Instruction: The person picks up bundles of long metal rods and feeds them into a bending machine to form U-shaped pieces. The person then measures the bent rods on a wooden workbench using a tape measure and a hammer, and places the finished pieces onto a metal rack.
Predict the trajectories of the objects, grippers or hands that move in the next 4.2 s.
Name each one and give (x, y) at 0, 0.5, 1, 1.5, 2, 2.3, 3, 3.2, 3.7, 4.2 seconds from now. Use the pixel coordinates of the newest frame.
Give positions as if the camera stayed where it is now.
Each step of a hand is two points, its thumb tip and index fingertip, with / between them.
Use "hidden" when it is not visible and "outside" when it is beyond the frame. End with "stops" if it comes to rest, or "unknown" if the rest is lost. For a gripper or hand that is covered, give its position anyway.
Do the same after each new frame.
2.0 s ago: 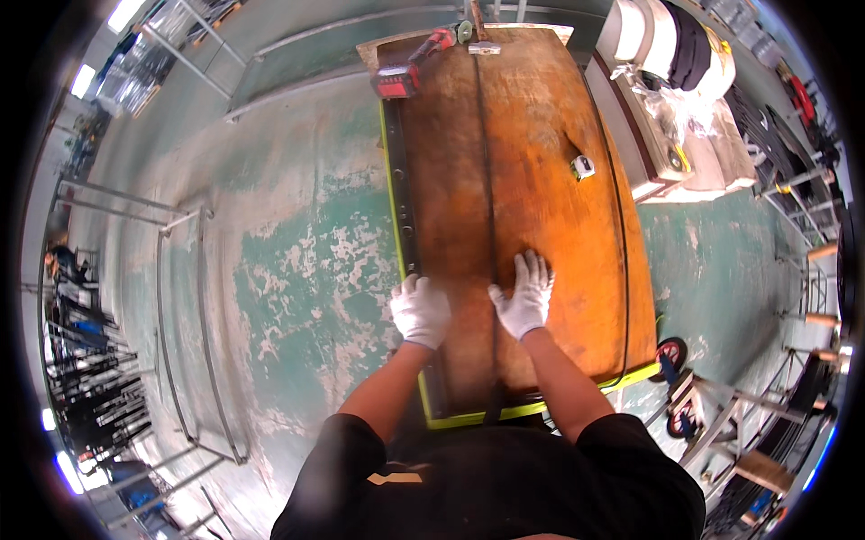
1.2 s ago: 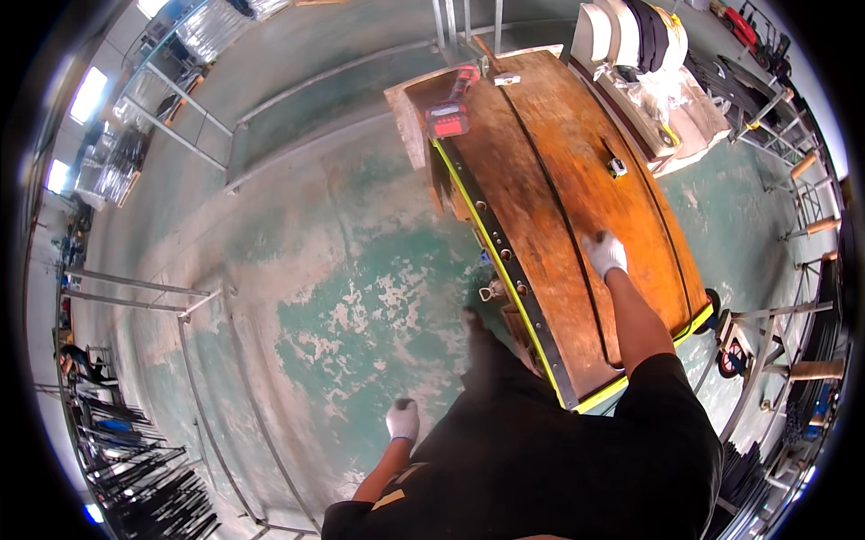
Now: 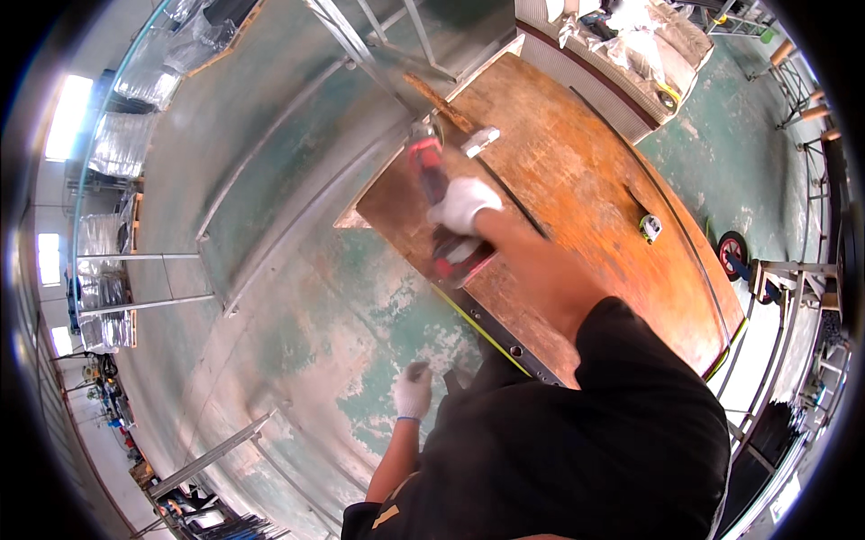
red and black cordless angle grinder: (443, 202) (480, 96) (495, 104) stops
U-shaped black metal rod: (711, 367) (711, 367) (711, 367) (711, 367) (696, 430) (705, 414) (691, 436) (702, 411) (701, 401) (721, 322)
left hand: (426, 370)/(424, 365) (425, 395)/(424, 391) (435, 409)/(435, 405) (493, 447)/(493, 442) (525, 490)/(524, 486) (590, 480)/(588, 475) (641, 449)/(638, 445) (656, 423)/(654, 419) (656, 417)/(655, 413) (596, 387)/(590, 386)
right hand: (439, 216)/(453, 204) (496, 115)/(503, 104) (530, 237)/(528, 216) (551, 377)/(554, 356) (638, 391)/(647, 379) (642, 388)/(641, 380) (702, 354)/(706, 344) (704, 338)/(705, 328) (705, 331)/(705, 317) (704, 299)/(711, 275)

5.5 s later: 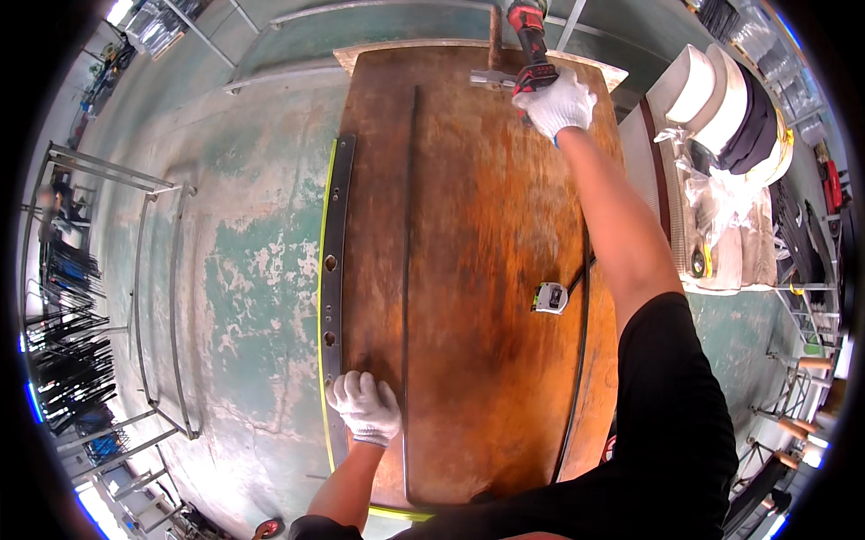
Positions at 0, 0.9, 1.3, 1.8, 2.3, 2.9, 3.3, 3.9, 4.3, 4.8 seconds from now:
red and black cordless angle grinder: (535, 57) (469, 41) (483, 60) stops
U-shaped black metal rod: (557, 472) (557, 472) (557, 472) (557, 472) (462, 523) (432, 524) stops
left hand: (380, 386)/(371, 379) (381, 387)/(372, 378) (380, 386)/(372, 379) (383, 380)/(376, 378) (411, 487)/(413, 483) (401, 494)/(393, 486) (405, 497)/(393, 486) (398, 505)/(393, 497) stops
right hand: (524, 96)/(556, 81) (460, 74)/(472, 45) (474, 103)/(510, 66) (558, 470)/(578, 452) (532, 468)/(543, 453) (505, 480)/(516, 466) (503, 489)/(513, 482) (504, 485)/(517, 476) (498, 488)/(515, 480) (497, 488)/(513, 480)

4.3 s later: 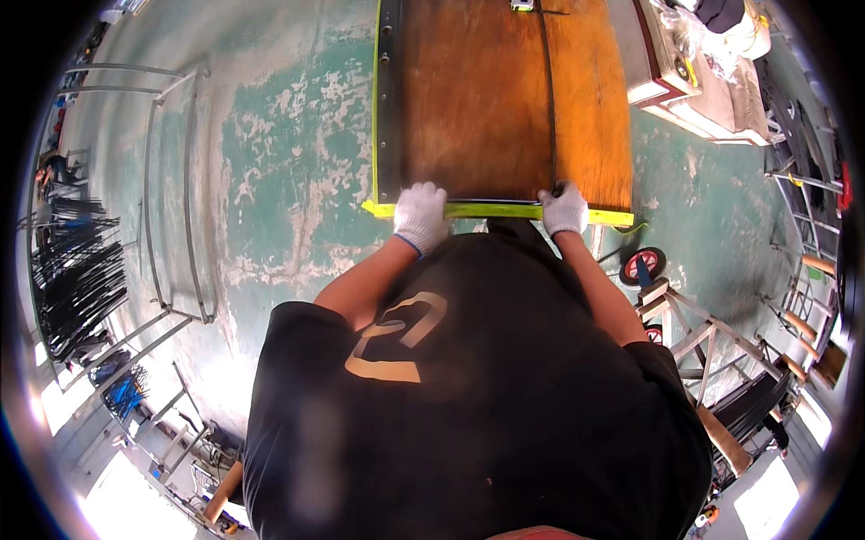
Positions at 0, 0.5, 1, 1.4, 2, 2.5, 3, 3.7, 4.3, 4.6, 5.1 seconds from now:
U-shaped black metal rod: (488, 201) (485, 200) (483, 201) (493, 198) (458, 189) (480, 200) (482, 195) (479, 200) stops
green and silver tape measure: (522, 4) (522, 4) (522, 4) (522, 4) (522, 4) (522, 4) (522, 4) (522, 4) (522, 4) (522, 4) (480, 29)
left hand: (446, 215)/(438, 202) (444, 213)/(437, 202) (453, 222)/(434, 202) (469, 187)/(458, 179) (456, 117)/(470, 87) (391, 164)/(395, 149) (414, 168)/(415, 151) (451, 216)/(439, 200) (417, 222)/(419, 214) (362, 208)/(364, 199) (299, 150)/(304, 144)
right hand: (544, 192)/(559, 188) (543, 192)/(557, 188) (541, 194)/(556, 190) (546, 187)/(554, 181) (465, 153)/(470, 159) (556, 135)/(554, 139) (551, 154)/(557, 145) (543, 190)/(555, 175) (539, 127)/(549, 108) (528, 38)/(520, 10) (473, 34)/(482, 30)

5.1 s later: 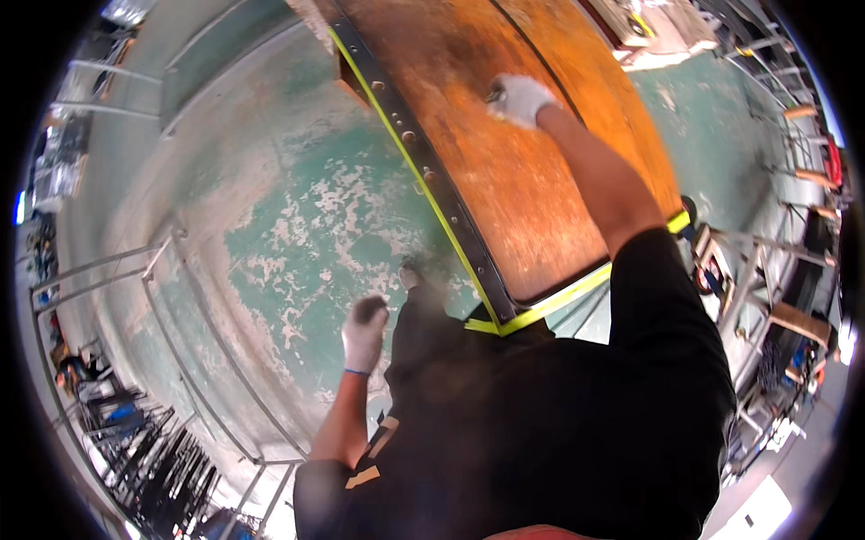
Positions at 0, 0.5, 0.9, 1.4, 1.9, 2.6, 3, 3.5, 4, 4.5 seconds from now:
U-shaped black metal rod: (565, 281) (565, 281) (565, 281) (565, 281) (565, 281) (565, 281) (565, 281) (565, 281) (565, 281) (584, 269)
green and silver tape measure: (497, 99) (458, 288) (526, 297) (480, 314) (463, 325) (461, 321) (459, 318) (458, 316) (442, 308) (337, 271)
left hand: (383, 309)/(380, 299) (441, 248)/(471, 250) (526, 281)/(524, 273) (486, 309)/(478, 305) (466, 319)/(454, 320) (472, 317)/(456, 318) (469, 320)/(457, 318) (468, 319)/(456, 316) (457, 304)/(445, 304) (349, 267)/(345, 269)
right hand: (496, 109)/(496, 98) (471, 292)/(461, 260) (534, 282)/(533, 277) (623, 225)/(624, 217) (620, 231)/(629, 211) (627, 226)/(630, 215) (627, 227)/(629, 212) (628, 234)/(632, 216) (589, 255)/(611, 231) (513, 277)/(520, 267)

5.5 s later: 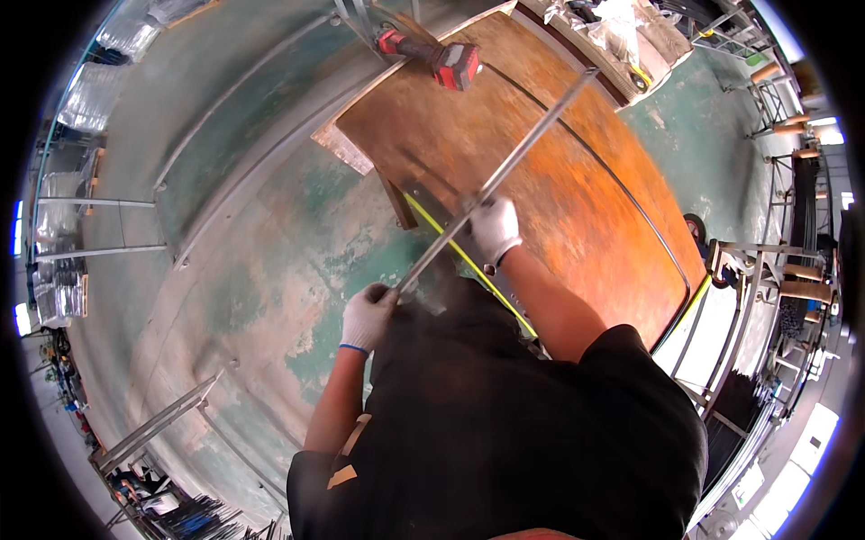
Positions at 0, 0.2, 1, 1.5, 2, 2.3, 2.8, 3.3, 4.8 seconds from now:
red and black cordless angle grinder: (430, 55) (430, 55) (430, 55) (430, 55) (430, 55) (430, 55) (430, 55) (425, 53) (395, 214)
U-shaped black metal rod: (670, 321) (470, 194) stops
green and silver tape measure: (381, 300) (347, 294) (321, 283) (318, 292) (310, 284) (308, 281) (340, 270) (325, 312) hidden
left hand: (392, 293)/(387, 294) (359, 285)/(357, 290) (334, 273)/(330, 279) (329, 281)/(325, 288) (323, 275)/(318, 283) (322, 277)/(317, 284) (353, 266)/(351, 265) (337, 301)/(338, 306) (353, 325)/(348, 321)
right hand: (466, 189)/(467, 199) (505, 129)/(509, 136) (511, 117)/(540, 92) (511, 117)/(540, 92) (514, 117)/(543, 92) (514, 118)/(543, 93) (516, 57)/(529, 49) (431, 57)/(438, 54) (363, 233)/(366, 229)

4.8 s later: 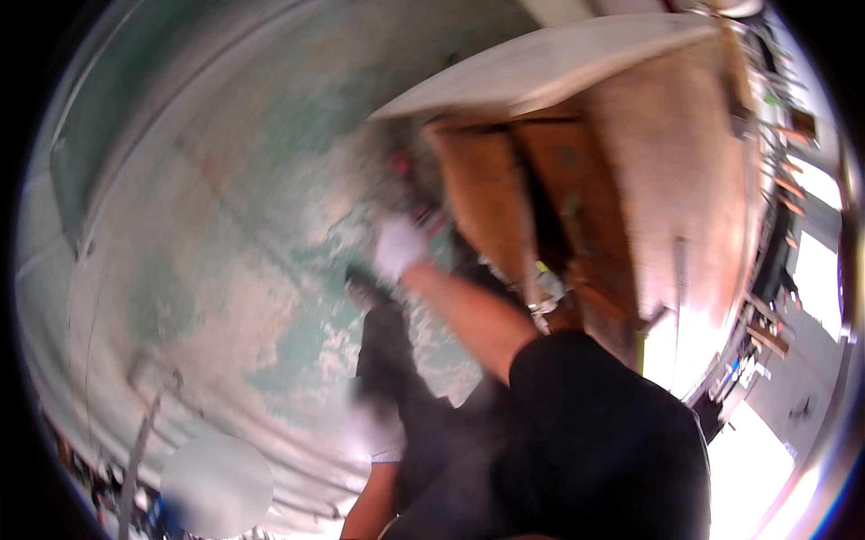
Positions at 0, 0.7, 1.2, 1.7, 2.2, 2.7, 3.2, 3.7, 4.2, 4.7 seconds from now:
hammer with wooden handle: (737, 84) (712, 53) (375, 237) (384, 187) (487, 216) hidden hidden hidden hidden hidden
U-shaped black metal rod: (680, 297) (680, 297) (680, 297) (680, 297) (680, 297) (680, 297) (688, 376) (675, 377) (653, 420) (635, 470)
green and silver tape measure: hidden hidden hidden hidden (431, 424) (650, 447) (646, 446) (691, 392) (678, 366) hidden
left hand: (389, 404)/(378, 396) (405, 389)/(397, 390) (401, 397)/(393, 396) (387, 402)/(376, 393) (422, 406)/(419, 394) (661, 413)/(657, 404) (664, 432)/(662, 423) (684, 399)/(693, 384) (658, 381)/(671, 369) (663, 484)/(668, 477)
right hand: (386, 249)/(389, 239) (715, 125)/(728, 120) (385, 283)/(405, 271) (390, 232)/(407, 211) (475, 464)/(468, 423) (644, 459)/(691, 425) (667, 413)/(675, 406) (658, 429)/(659, 430) (639, 482)/(639, 481) (625, 522)/(625, 522)

